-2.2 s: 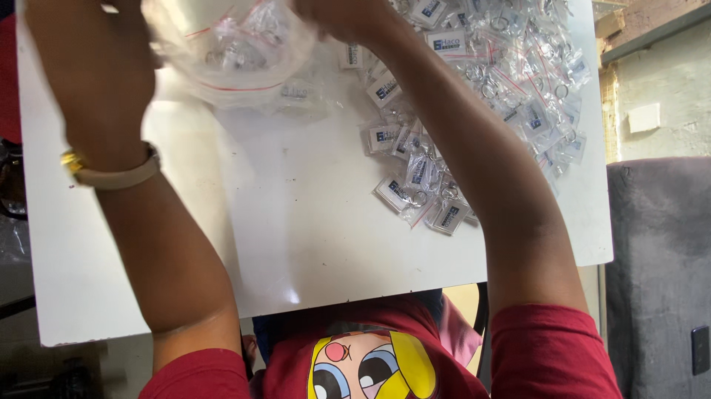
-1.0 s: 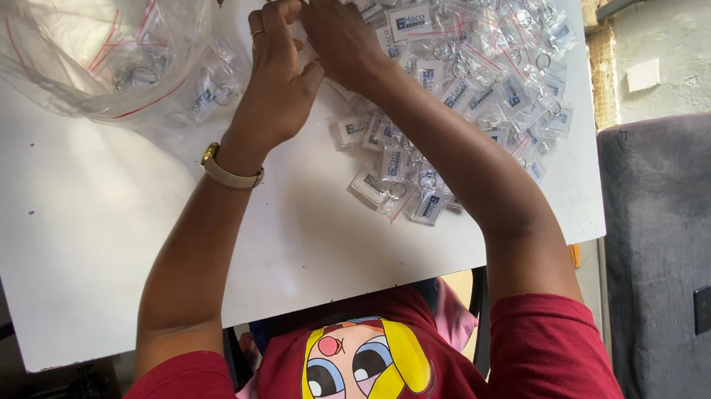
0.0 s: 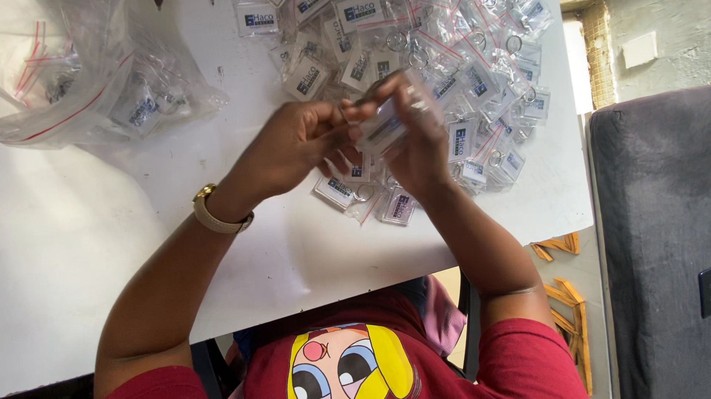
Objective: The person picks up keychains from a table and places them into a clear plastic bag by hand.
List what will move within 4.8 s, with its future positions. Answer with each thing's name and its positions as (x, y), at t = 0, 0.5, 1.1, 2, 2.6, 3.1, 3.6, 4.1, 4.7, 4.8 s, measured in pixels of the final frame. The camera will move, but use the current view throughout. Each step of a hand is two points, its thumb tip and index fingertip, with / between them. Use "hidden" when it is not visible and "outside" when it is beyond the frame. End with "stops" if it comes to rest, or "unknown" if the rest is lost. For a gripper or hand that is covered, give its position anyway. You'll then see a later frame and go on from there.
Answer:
bunch of bagged keychains: (391, 120) (446, 95) (379, 136) (393, 126) (388, 117) (394, 114) (398, 113) (401, 107) (374, 125) (383, 128)
left hand: (359, 135)/(361, 113) (321, 153)/(304, 112) (344, 163)/(320, 109) (296, 124)/(270, 92) (332, 108)/(326, 97) (301, 107)/(274, 74) (352, 134)/(336, 70) (296, 118)/(269, 65) (336, 114)/(311, 91) (373, 137)/(348, 112)
right hand: (399, 96)/(381, 98) (423, 75)/(432, 93) (363, 123)/(345, 106) (367, 117)/(357, 93) (386, 105)/(372, 95) (378, 102)/(362, 84) (394, 111)/(372, 95) (393, 90)/(365, 79) (379, 103)/(343, 112) (392, 99)/(355, 100)

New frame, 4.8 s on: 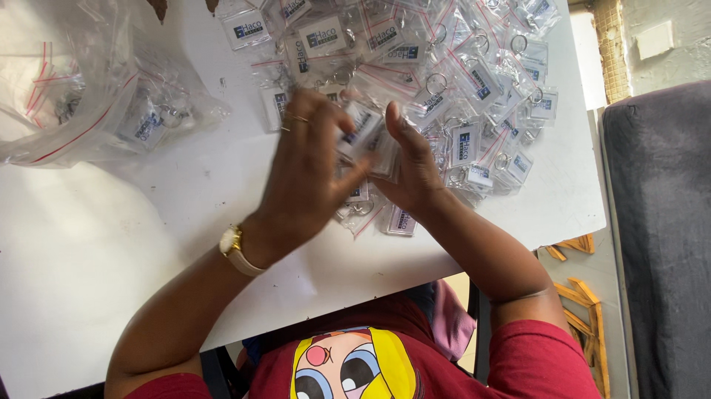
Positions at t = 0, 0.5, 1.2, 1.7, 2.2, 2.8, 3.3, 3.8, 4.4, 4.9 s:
bunch of bagged keychains: (380, 139) (404, 117) (385, 123) (403, 112) (383, 124) (427, 96) (398, 103) (370, 127) (390, 111) (389, 109)
left hand: (369, 149)/(342, 126) (353, 124)/(312, 89) (342, 115)/(327, 105) (356, 134)/(336, 96) (353, 121)/(337, 75) (344, 147)/(340, 118) (330, 120)/(306, 90) (350, 130)/(343, 84) (325, 103)/(315, 63) (319, 81)/(319, 70)
right hand: (388, 110)/(351, 110) (408, 95)/(392, 78) (378, 106)/(368, 96) (416, 94)/(392, 74) (375, 128)/(359, 116) (437, 92)/(412, 46) (374, 112)/(377, 63) (363, 120)/(343, 102) (392, 102)/(360, 83) (372, 106)/(364, 68)

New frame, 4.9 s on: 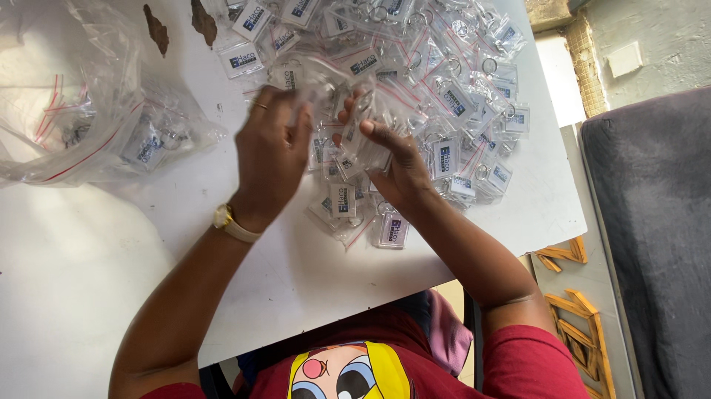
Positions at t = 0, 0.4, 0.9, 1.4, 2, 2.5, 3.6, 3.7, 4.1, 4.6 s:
large clear plastic bag: (91, 102) (91, 102) (91, 102) (91, 102) (91, 102) (91, 102) (48, 97) (38, 100) (89, 141) (89, 141)
bunch of bagged keychains: (372, 127) (372, 127) (384, 122) (376, 118) (359, 131) (75, 45) hidden hidden hidden hidden
left hand: (308, 104)/(307, 95) (338, 153)/(350, 123) (314, 158)/(286, 136) (315, 150)/(286, 125) (337, 161)/(325, 109) outside outside outside outside (291, 129)/(259, 74)
right hand: (356, 125)/(349, 92) (366, 128)/(354, 113) (382, 123)/(359, 90) (377, 121)/(354, 89) (342, 141)/(346, 135) (33, 101)/(17, 61) (129, 50)/(87, 82) (119, 62)/(82, 92) (148, 163)/(103, 141) (324, 150)/(328, 139)

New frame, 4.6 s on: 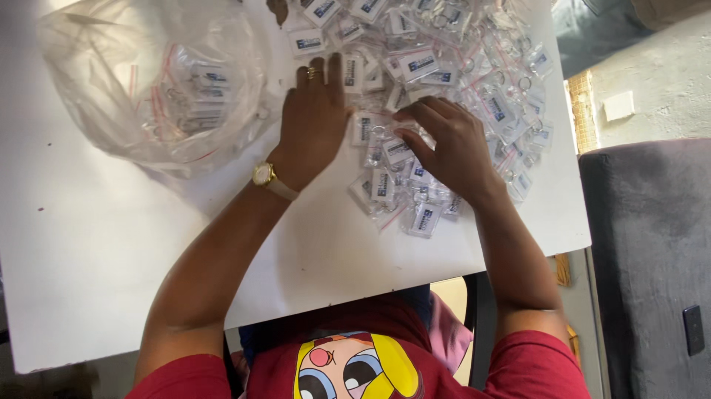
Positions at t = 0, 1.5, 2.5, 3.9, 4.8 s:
bunch of bagged keychains: hidden (424, 144) (468, 138) (455, 135) (468, 128)
left hand: (350, 112)/(333, 57) (369, 101)/(352, 67) (411, 143)/(407, 118) (386, 184)/(378, 141) (437, 174)/(406, 133)
right hand: (394, 129)/(397, 120) (415, 140)/(405, 134) (477, 102)/(455, 97) (455, 118)/(433, 100) (474, 113)/(453, 100)

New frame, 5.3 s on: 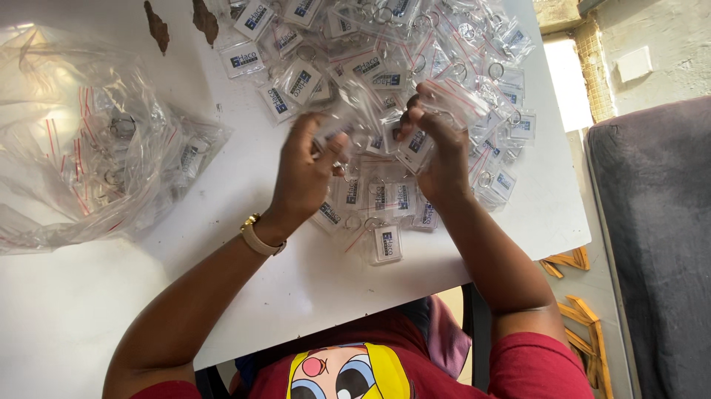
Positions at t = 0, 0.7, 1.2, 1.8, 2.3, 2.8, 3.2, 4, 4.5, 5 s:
bunch of bagged keychains: (428, 133) (406, 132) (395, 139) (417, 132) (388, 150) (413, 132) (414, 137) (385, 146) (405, 127) (384, 148)
left hand: (346, 136)/(342, 126) (316, 126)/(320, 123) (363, 156)/(350, 135) (349, 183)/(338, 141) (366, 155)/(346, 129) (344, 169)/(322, 142) (334, 156)/(320, 114) (348, 145)/(341, 111) (331, 173)/(305, 137) (371, 181)/(332, 121)
right hand: (414, 113)/(412, 93) (421, 116)/(393, 90) (396, 116)/(381, 113) (412, 115)/(399, 98) (366, 143)/(369, 129) (422, 116)/(398, 93) (416, 121)/(392, 104) (378, 135)/(373, 118) (416, 113)/(385, 99) (381, 138)/(366, 125)

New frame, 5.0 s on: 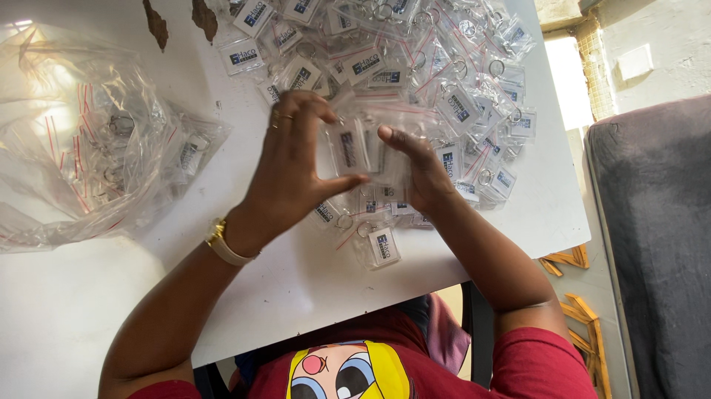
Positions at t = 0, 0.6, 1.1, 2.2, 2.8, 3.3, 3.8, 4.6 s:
large clear plastic bag: (91, 142) (91, 142) (91, 142) (91, 142) (77, 133) (91, 118) (108, 137) (108, 137)
bunch of bagged keychains: (383, 146) (401, 129) (401, 124) (262, 82) (36, 129) hidden hidden hidden
bagged keychain with blue logo: (323, 212) (326, 218) (342, 156) hidden hidden hidden hidden hidden
left hand: (370, 180)/(332, 119) (308, 233)/(335, 199) (330, 179)/(326, 166) outside outside outside unknown
right hand: (381, 137)/(366, 123) (408, 122)/(390, 121) (397, 119)/(392, 110) (249, 103)/(249, 71) (68, 169)/(29, 69) (133, 82)/(140, 98) (270, 163)/(264, 136) (358, 251)/(376, 216)

